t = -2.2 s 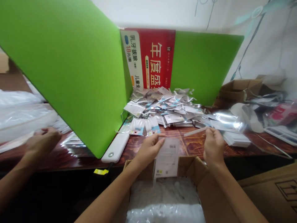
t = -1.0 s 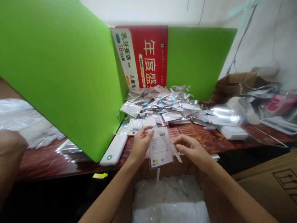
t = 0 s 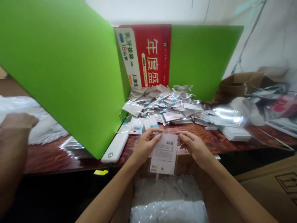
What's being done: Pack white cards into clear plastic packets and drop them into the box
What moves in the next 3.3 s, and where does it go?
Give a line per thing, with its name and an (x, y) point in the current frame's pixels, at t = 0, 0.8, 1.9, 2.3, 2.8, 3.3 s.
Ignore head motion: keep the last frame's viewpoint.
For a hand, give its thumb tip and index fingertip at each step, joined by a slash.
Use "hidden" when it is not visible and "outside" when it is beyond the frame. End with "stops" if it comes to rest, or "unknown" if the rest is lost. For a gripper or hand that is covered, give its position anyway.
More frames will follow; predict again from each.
clear packet with white card: (164, 154) (174, 158) (172, 154) (171, 146) (174, 155) (183, 164)
left hand: (162, 135)/(163, 133) (166, 140)/(169, 133) (164, 139)/(167, 141) (167, 139)/(163, 125) (174, 157)/(166, 131) (171, 153)/(171, 137)
right hand: (178, 135)/(175, 134) (184, 141)/(180, 135) (187, 144)/(181, 138) (194, 138)/(186, 133) (181, 140)/(181, 132) (183, 143)/(192, 153)

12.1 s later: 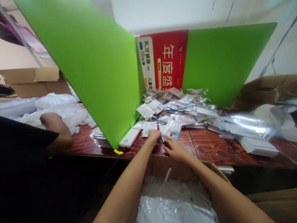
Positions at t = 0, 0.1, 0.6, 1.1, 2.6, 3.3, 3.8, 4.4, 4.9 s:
clear packet with white card: (163, 129) (164, 130) (161, 119) (170, 126) (175, 129) (182, 151) (177, 153) (179, 136) (163, 132)
white peel-off strip: hidden hidden hidden hidden hidden hidden hidden (212, 117) (191, 122)
left hand: (163, 131)/(160, 131) (162, 131)/(160, 132) (154, 123)/(157, 123) (179, 128)/(174, 120) (179, 133)/(181, 122) (181, 135)/(186, 123) (178, 135)/(182, 126) (176, 127)/(178, 122) (158, 122)/(160, 119)
right hand: (164, 146)/(162, 143) (164, 147)/(162, 145) (172, 136)/(172, 133) (173, 137)/(171, 130) (181, 130)/(175, 126) (183, 127)/(179, 123) (181, 126)/(179, 126) (223, 120)/(225, 118) (203, 112)/(201, 112)

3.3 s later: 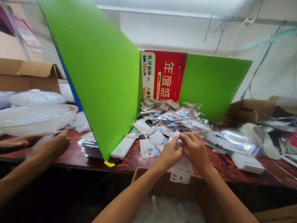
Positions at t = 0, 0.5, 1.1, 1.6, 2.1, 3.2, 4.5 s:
clear packet with white card: (181, 166) (177, 168) (179, 149) (162, 144) (174, 149) (178, 155) (179, 153)
white peel-off strip: hidden hidden (210, 132) (193, 136) outside hidden hidden
left hand: (181, 148)/(185, 136) (178, 148)/(182, 139) (176, 139)/(178, 134) (158, 133)/(160, 130) (172, 136)/(174, 131) (176, 138)/(176, 131) (176, 135)/(175, 131)
right hand: (183, 140)/(179, 135) (182, 139)/(179, 138) (220, 136)/(221, 134) (205, 127)/(203, 127) (175, 174)/(177, 181) (191, 141)/(189, 137) (195, 148)/(189, 138)

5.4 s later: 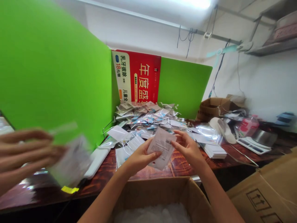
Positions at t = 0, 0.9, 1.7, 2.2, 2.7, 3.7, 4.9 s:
clear packet with white card: (161, 149) (263, 82) hidden hidden hidden hidden hidden
clear packet with white card: hidden hidden hidden hidden (181, 134) (172, 156) (156, 149)
left hand: (163, 153)/(163, 140) (156, 147)/(152, 138) (156, 155)/(155, 150) unknown
right hand: (172, 142)/(173, 132) (262, 138)/(271, 122) (160, 153)/(160, 156) (161, 155)/(161, 156) unknown

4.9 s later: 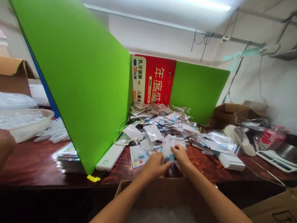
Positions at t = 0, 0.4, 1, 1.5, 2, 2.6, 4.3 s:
clear packet with white card: (168, 151) (167, 146) (169, 147) (175, 150) (178, 149) (177, 176) (149, 159)
white peel-off strip: hidden hidden (179, 151) (189, 159) hidden hidden hidden
left hand: (171, 162)/(167, 156) (169, 155)/(166, 139) (157, 151)/(166, 137) (163, 150)/(171, 138) (179, 158)/(185, 148) (172, 155)/(175, 143) (140, 143)/(141, 139)
right hand: (169, 144)/(170, 148) (165, 158)/(164, 159) (173, 163)/(169, 151) (173, 164)/(169, 152) (182, 157)/(184, 146) (176, 149)/(173, 142) (152, 188)/(157, 196)

